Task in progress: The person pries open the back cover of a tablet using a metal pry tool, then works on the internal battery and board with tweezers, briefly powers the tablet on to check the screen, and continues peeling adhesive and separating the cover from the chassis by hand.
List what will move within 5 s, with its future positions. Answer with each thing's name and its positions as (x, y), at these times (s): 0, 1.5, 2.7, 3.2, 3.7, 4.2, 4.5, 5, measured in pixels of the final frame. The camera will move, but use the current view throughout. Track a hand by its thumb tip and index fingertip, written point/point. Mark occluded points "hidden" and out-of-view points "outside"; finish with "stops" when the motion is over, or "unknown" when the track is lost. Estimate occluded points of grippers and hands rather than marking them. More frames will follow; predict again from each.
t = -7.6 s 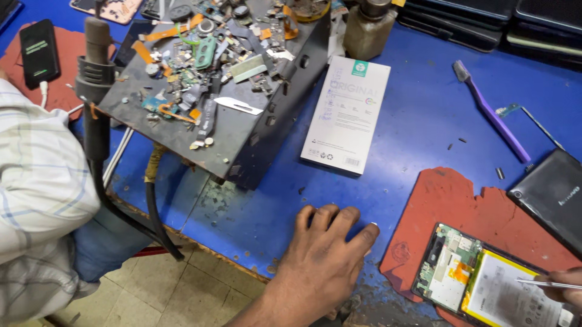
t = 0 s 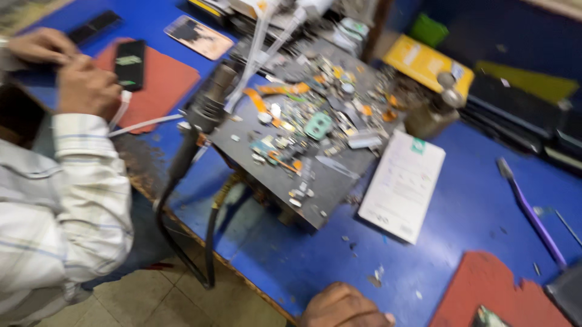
metal tweezers: hidden (475, 287) (472, 285) outside outside outside outside outside
tiny white button sticker: (419, 294) (419, 294) (419, 298) outside outside outside outside outside
left hand: (373, 326)/(382, 316) outside/(403, 310) outside/(403, 310) (360, 325)/(367, 303) outside outside outside outside

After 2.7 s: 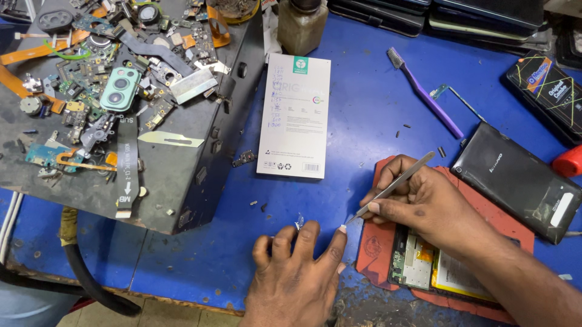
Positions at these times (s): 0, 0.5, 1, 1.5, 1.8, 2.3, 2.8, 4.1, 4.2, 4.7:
metal tweezers: (392, 187) (540, 302) outside outside outside outside outside outside outside outside
tiny white button sticker: (343, 228) (457, 252) (506, 315) (497, 318) (507, 319) (497, 318) (491, 317) (486, 320) stops
left hand: (337, 273)/(339, 238) (303, 271)/(302, 249) outside outside/(493, 324) outside/(488, 321) outside/(476, 318) outside/(472, 314) stops
right hand: (377, 201)/(381, 189) (511, 304)/(518, 290) outside outside outside outside outside outside outside outside

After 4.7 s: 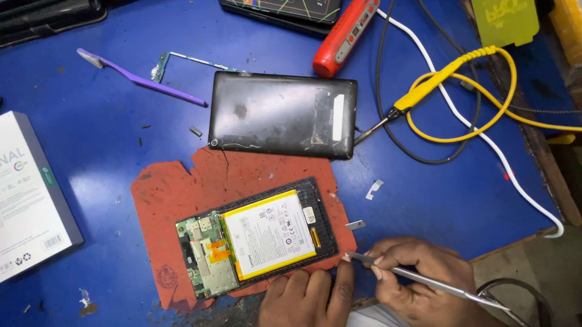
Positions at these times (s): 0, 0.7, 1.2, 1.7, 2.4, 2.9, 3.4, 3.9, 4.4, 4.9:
metal tweezers: (427, 282) (430, 272) (430, 274) (430, 272) (452, 262) (402, 285) (419, 281) (453, 187) (354, 239) (339, 256)
tiny white button sticker: (346, 255) (346, 255) (346, 255) (346, 255) (359, 248) (323, 254) (310, 277) (293, 307) outside outside
left hand: (336, 281)/(341, 256) (333, 282)/(339, 256) (333, 282)/(339, 256) (333, 281)/(339, 256) (327, 289)/(334, 269) (317, 281)/(315, 265) (307, 270)/(309, 268) (278, 273)/(276, 268) outside outside
right hand: (376, 269)/(387, 259) (380, 264)/(391, 255) (379, 268)/(389, 255) (381, 266)/(390, 256) (400, 256)/(410, 249) (371, 276)/(381, 267) (373, 266)/(381, 257) (422, 215)/(397, 172) (353, 248)/(346, 236) (341, 260)/(332, 253)

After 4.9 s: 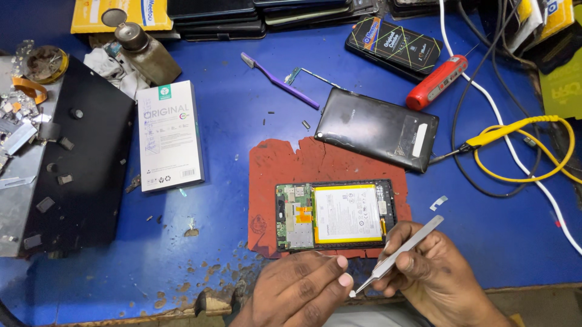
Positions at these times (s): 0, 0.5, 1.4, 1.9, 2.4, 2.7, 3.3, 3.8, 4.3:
metal tweezers: (400, 253) (399, 256) (398, 254) (466, 227) (465, 225) (458, 198) (454, 192) (416, 186) (397, 185)
opened tablet with exposed battery: (336, 214) (336, 214) (336, 214) (336, 215) (342, 218) (343, 202) (341, 204) (346, 233) (344, 234)
tiny white button sticker: (352, 293) (354, 298) (354, 294) (393, 240) (389, 237) (383, 213) (377, 218) (338, 238) (330, 240)
left hand: (345, 288)/(345, 278) (345, 286)/(348, 280) (344, 283)/(345, 277) (295, 262)/(281, 193) (302, 262)/(289, 202) (304, 235)/(284, 197) (301, 220)/(296, 200) (300, 239)/(298, 214) (302, 239)/(297, 220)
right hand: (403, 254)/(392, 252) (396, 257)/(390, 257) (395, 255)/(392, 255) (447, 232)/(447, 229) (440, 226)/(445, 227) (444, 201)/(454, 199) (436, 199)/(445, 193) (398, 201)/(400, 190) (380, 201)/(388, 191)

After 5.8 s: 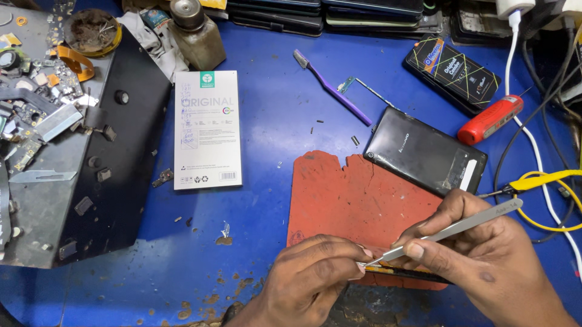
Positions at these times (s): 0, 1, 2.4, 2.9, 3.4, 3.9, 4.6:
metal tweezers: (446, 233) (451, 232) (472, 287) (470, 289) (470, 285) (479, 270) (477, 279)
left hand: (355, 270)/(357, 269) (350, 274)/(358, 271) (360, 276)/(361, 261) (361, 275)/(362, 261) (359, 273)/(362, 259) (360, 266)/(362, 244) (360, 267)/(365, 249)
right hand: (422, 244)/(431, 235) (429, 239)/(439, 230) (425, 284)/(443, 276) (424, 285)/(441, 279) (432, 284)/(448, 273) (443, 267)/(458, 259) (425, 273)/(445, 269)

